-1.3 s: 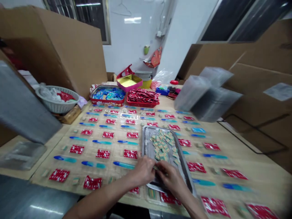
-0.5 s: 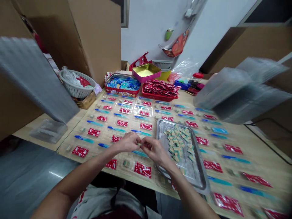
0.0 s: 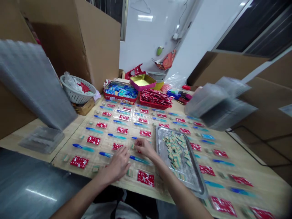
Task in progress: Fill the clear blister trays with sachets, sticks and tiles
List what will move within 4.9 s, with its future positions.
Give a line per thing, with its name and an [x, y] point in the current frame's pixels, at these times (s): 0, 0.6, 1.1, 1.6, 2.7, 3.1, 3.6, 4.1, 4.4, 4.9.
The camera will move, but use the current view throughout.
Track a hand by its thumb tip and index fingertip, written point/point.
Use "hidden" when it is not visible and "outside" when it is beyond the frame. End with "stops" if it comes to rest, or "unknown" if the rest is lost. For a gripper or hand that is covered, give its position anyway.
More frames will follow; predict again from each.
small stack of green and beige tiles: hidden hidden hidden hidden hidden hidden [180, 163] [184, 167] [178, 167] [184, 177]
left hand: [129, 164]/[130, 159] [134, 164]/[135, 158] [130, 159]/[132, 158] [130, 159]/[132, 159] [168, 167]/[167, 169] [176, 168]/[176, 163] [170, 161]/[175, 161] [168, 162]/[174, 163] [173, 169]/[177, 169] [179, 177]/[181, 179]
right hand: [135, 147]/[135, 147] [136, 146]/[134, 148] [135, 147]/[133, 148] [134, 149]/[133, 149] [189, 174]/[184, 170] [186, 169]/[177, 165] [187, 169]/[185, 170] [185, 167]/[185, 168] [182, 169]/[181, 170] [191, 179]/[189, 180]

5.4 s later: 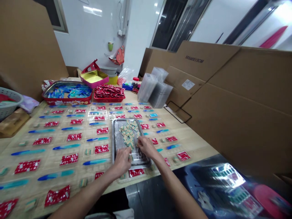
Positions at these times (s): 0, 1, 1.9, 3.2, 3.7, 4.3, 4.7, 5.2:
small stack of green and beige tiles: [130, 158] [125, 157] [126, 154] [127, 154] [127, 155] [129, 152] [108, 154] [53, 156]
left hand: [128, 158]/[131, 156] [120, 159]/[127, 151] [121, 157]/[126, 151] [122, 155]/[127, 152] [124, 160]/[130, 153] [126, 159]/[130, 155] [108, 160]/[112, 150] [68, 179]/[65, 168]
right hand: [140, 144]/[138, 144] [131, 155]/[128, 156] [130, 160]/[126, 157] [130, 159]/[126, 156] [131, 159]/[126, 154] [131, 158]/[127, 158] [109, 158]/[107, 161] [56, 155]/[58, 155]

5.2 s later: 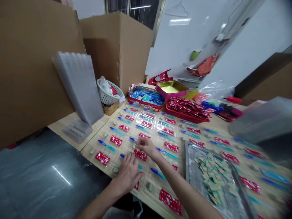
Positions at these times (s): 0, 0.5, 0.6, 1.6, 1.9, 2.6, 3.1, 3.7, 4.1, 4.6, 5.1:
small stack of green and beige tiles: [135, 145] [127, 148] stops
small stack of green and beige tiles: hidden hidden hidden hidden hidden hidden [219, 193] [221, 198] stops
left hand: [141, 174]/[139, 161] [142, 173]/[139, 159] [142, 172]/[139, 158] [206, 194]/[208, 196] [214, 188]/[218, 191] [212, 188]/[214, 188] [224, 194]/[217, 188] [224, 204]/[222, 198] [226, 202]/[219, 195] [225, 203]/[219, 197] [219, 199]/[218, 198]
right hand: [136, 146]/[137, 147] [129, 148]/[127, 150] [129, 149]/[127, 150] [225, 199]/[224, 196] [226, 200]/[223, 195] [232, 200]/[236, 206] [232, 200]/[229, 201] [224, 199]/[223, 201] [232, 203]/[230, 204] [226, 200]/[222, 199] [228, 200]/[222, 199]

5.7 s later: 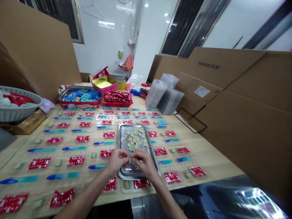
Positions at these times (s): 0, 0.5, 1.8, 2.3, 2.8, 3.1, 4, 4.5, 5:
small stack of green and beige tiles: [130, 159] [127, 160] [128, 165] [129, 164] [111, 153] [86, 135] [68, 139] [72, 138] [69, 140]
left hand: [130, 160]/[130, 157] [125, 162]/[129, 161] [125, 167]/[129, 166] [129, 168]/[129, 167] [113, 157]/[115, 154] [81, 152]/[82, 148] [72, 152]/[71, 142] [73, 146]/[72, 146] [110, 149]/[110, 149]
right hand: [131, 159]/[131, 161] [141, 155]/[140, 156] [134, 168]/[127, 165] [129, 166]/[128, 166] [113, 152]/[111, 156] [87, 136]/[88, 137] [69, 138]/[69, 141] [72, 137]/[72, 136] [137, 148]/[135, 144]

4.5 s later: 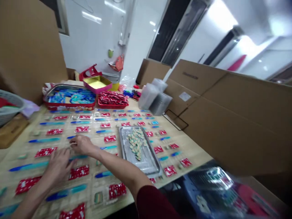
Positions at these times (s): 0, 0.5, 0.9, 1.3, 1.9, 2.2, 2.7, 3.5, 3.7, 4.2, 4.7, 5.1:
left hand: [75, 157]/[71, 157] [118, 155]/[118, 155] [136, 153]/[138, 151] [135, 153]/[135, 152] [139, 161]/[138, 160] [137, 157]/[135, 156] [137, 160]/[138, 159] [139, 157]/[139, 155] [140, 159]/[140, 157] [140, 162]/[142, 163] [136, 164]/[138, 165] [133, 163]/[136, 163]
right hand: [72, 146]/[71, 145] [142, 150]/[139, 146] [144, 153]/[142, 152] [145, 153]/[144, 152] [141, 159]/[142, 161] [144, 159]/[147, 162] [139, 159]/[142, 160] [143, 157]/[143, 158] [142, 157]/[142, 159] [145, 157]/[142, 160] [140, 153]/[141, 153] [134, 148]/[131, 149]

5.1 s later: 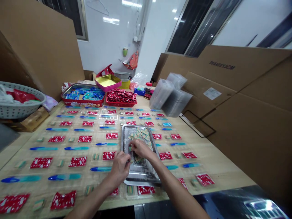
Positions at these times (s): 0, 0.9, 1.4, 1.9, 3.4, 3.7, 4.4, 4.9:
small stack of green and beige tiles: [130, 159] [132, 163] [131, 162] [132, 162] [97, 133] [97, 135] [100, 137] [99, 136]
left hand: [128, 162]/[131, 164] [128, 163]/[132, 165] [128, 165]/[131, 164] [128, 165]/[131, 165] [101, 149]/[102, 142] [101, 149]/[102, 141] [102, 147]/[102, 142] [126, 149]/[127, 150]
right hand: [134, 148]/[130, 148] [136, 167]/[132, 165] [137, 166]/[132, 163] [137, 166]/[133, 163] [101, 134]/[99, 133] [100, 135]/[99, 135] [102, 136]/[102, 137] [145, 152]/[143, 152]

